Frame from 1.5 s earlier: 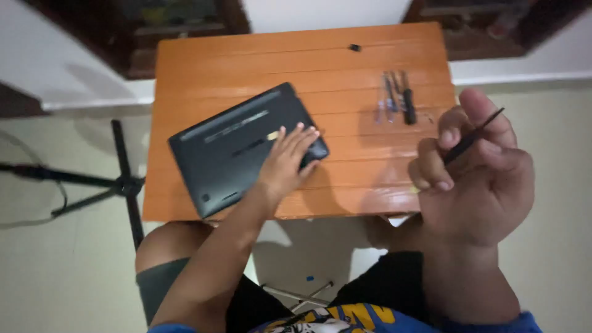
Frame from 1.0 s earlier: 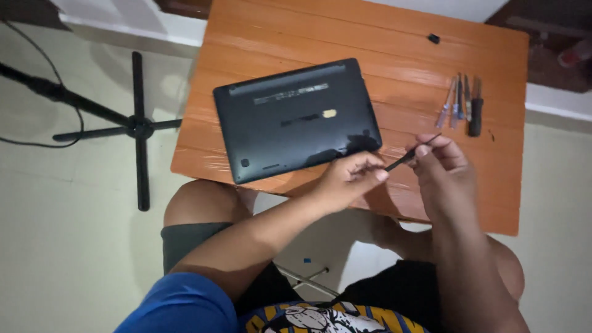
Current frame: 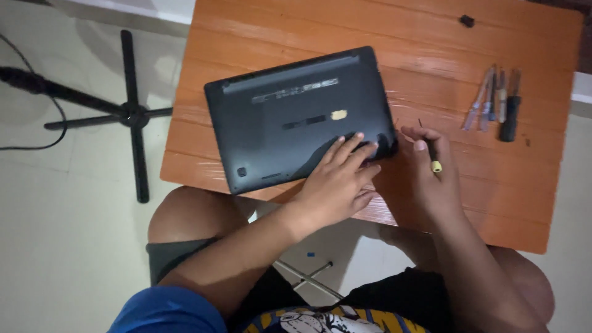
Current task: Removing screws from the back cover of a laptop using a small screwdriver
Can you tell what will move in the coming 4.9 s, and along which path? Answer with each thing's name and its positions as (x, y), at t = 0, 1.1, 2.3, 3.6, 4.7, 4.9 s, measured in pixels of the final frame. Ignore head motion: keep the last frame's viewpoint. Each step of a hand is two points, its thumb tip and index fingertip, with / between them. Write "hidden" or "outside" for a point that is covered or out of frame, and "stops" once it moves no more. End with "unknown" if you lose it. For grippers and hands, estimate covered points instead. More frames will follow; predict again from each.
black laptop: (301, 120) (291, 117) (301, 113) (290, 114) stops
small black screwdriver with yellow cap: (431, 152) (471, 138) (442, 137) (425, 145) stops
left hand: (371, 194)/(377, 169) (370, 190)/(379, 153) (380, 171)/(395, 150) (365, 182)/(373, 153) (334, 168)/(345, 122) (334, 167)/(345, 122)
right hand: (426, 143)/(420, 133) (457, 136)/(464, 126) (431, 136)/(428, 139) (414, 139)/(414, 142) (423, 138)/(414, 144) (422, 139)/(414, 142)

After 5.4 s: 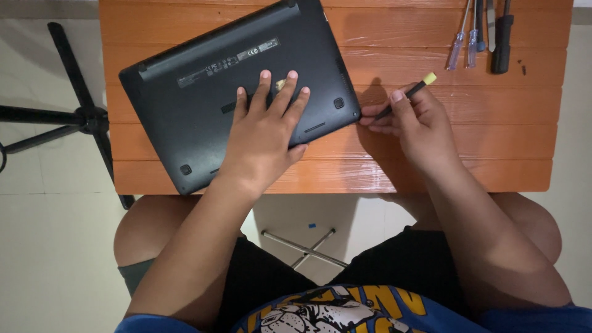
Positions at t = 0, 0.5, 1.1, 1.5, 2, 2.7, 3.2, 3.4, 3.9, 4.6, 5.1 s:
small black screwdriver with yellow cap: (401, 100) (401, 97) (407, 95) (405, 95) (405, 94) (403, 94) (400, 95) (399, 94) (396, 97) (391, 101) (387, 108)
left hand: (302, 148)/(305, 94) (304, 146)/(305, 94) (312, 146)/(309, 95) stops
right hand: (397, 94)/(388, 100) (399, 92)/(389, 100) (405, 87)/(396, 96) (404, 89)/(394, 96) (406, 88)/(398, 88) (401, 89)/(392, 85) (396, 92)/(386, 88) (396, 92)/(387, 86) (392, 94)/(383, 88) (380, 101)/(374, 96) (375, 110)/(366, 106)

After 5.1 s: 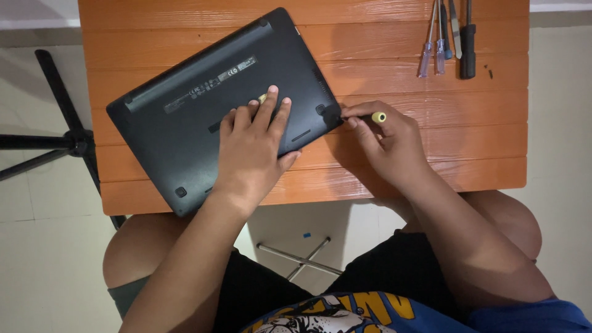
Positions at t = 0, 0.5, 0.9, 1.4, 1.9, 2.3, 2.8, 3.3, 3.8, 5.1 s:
black laptop: (225, 111) (220, 126) (223, 126) (223, 126) (224, 126) (224, 123) (229, 118) (227, 115) (228, 115) (236, 120)
left hand: (296, 154)/(284, 106) (295, 156)/(288, 104) (297, 154)/(289, 104) (298, 155)/(289, 104) (298, 155)/(289, 104) (298, 156)/(288, 106) (296, 155)/(286, 106) (295, 155)/(286, 105) (295, 155)/(286, 105) (333, 92)/(358, 88)
right hand: (352, 119)/(344, 116) (357, 122)/(346, 118) (356, 126)/(344, 119) (353, 128)/(342, 119) (353, 130)/(342, 120) (350, 126)/(344, 117) (349, 123)/(343, 115) (351, 115)/(356, 116) (356, 118)/(354, 114) (351, 121)/(347, 111)

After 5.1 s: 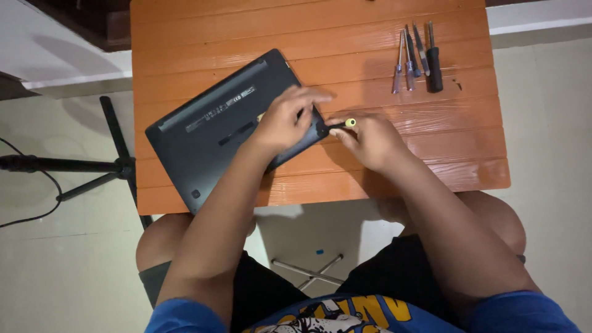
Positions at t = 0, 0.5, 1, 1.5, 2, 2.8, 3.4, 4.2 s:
small black screwdriver with yellow cap: (339, 126) (349, 102) (363, 107) (370, 112) (373, 114) (333, 124) stops
left hand: (312, 107)/(330, 102) (315, 108)/(321, 103) (324, 113)/(317, 108) (323, 131)/(320, 116) (304, 128)/(296, 89) (310, 139)/(280, 74) stops
right hand: (332, 130)/(329, 123) (345, 119)/(340, 127) (366, 126)/(370, 118) (365, 124)/(372, 113) (359, 121)/(364, 110) (324, 131)/(321, 131) (329, 132)/(328, 138) (434, 41)/(431, 40)

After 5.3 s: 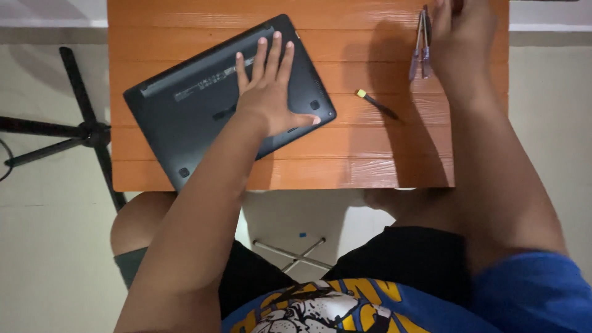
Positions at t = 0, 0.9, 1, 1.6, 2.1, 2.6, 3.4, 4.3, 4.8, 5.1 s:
metal tweezers: hidden (316, 112) (314, 111) (321, 109) (341, 114) stops
left hand: (317, 121)/(289, 43) (305, 112)/(306, 107) (305, 113)/(307, 107) (306, 114)/(307, 109) (310, 123)/(313, 83) stops
right hand: outside/(449, 20) (325, 119)/(321, 115) (323, 118)/(321, 115) (330, 114)/(329, 111) (350, 116)/(351, 121) (347, 116)/(352, 122) (345, 115)/(341, 106) (345, 113)/(352, 119) (342, 116)/(343, 112) (346, 112)/(345, 116)

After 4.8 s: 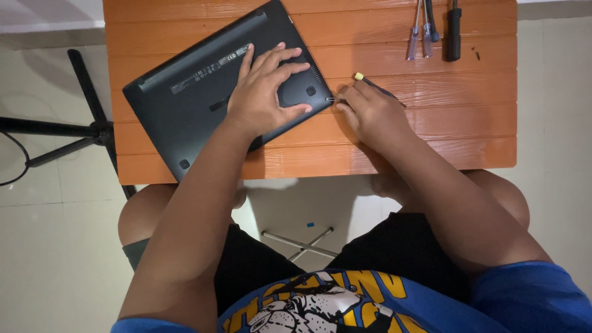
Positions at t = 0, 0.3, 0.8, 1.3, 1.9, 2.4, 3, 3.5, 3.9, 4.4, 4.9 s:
small black screwdriver with yellow cap: (379, 90) (379, 90) (379, 90) (379, 90) (379, 90) (379, 90) (379, 90) (379, 90) (379, 90) (373, 84) (403, 58)
metal tweezers: (337, 100) (336, 100) (339, 102) (334, 102) outside (504, 1) (443, 0) (437, 5) (437, 10) stops
left hand: (309, 110)/(308, 69) (309, 110)/(309, 69) (309, 111)/(308, 69) (309, 111)/(308, 70) (310, 108)/(309, 68) (309, 108)/(310, 67) (308, 108)/(308, 68) (309, 107)/(309, 67) (309, 107)/(308, 67) (307, 112)/(305, 86) (322, 161)/(303, 103)
right hand: (340, 102)/(341, 98) (343, 98)/(342, 102) (343, 106)/(342, 109) (341, 105)/(346, 112) (495, 8)/(491, 5) (452, 22)/(457, 15) (445, 22)/(443, 31) (441, 22)/(444, 30) (425, 38)/(426, 57) (375, 94)/(374, 84) (413, 60)/(410, 71)

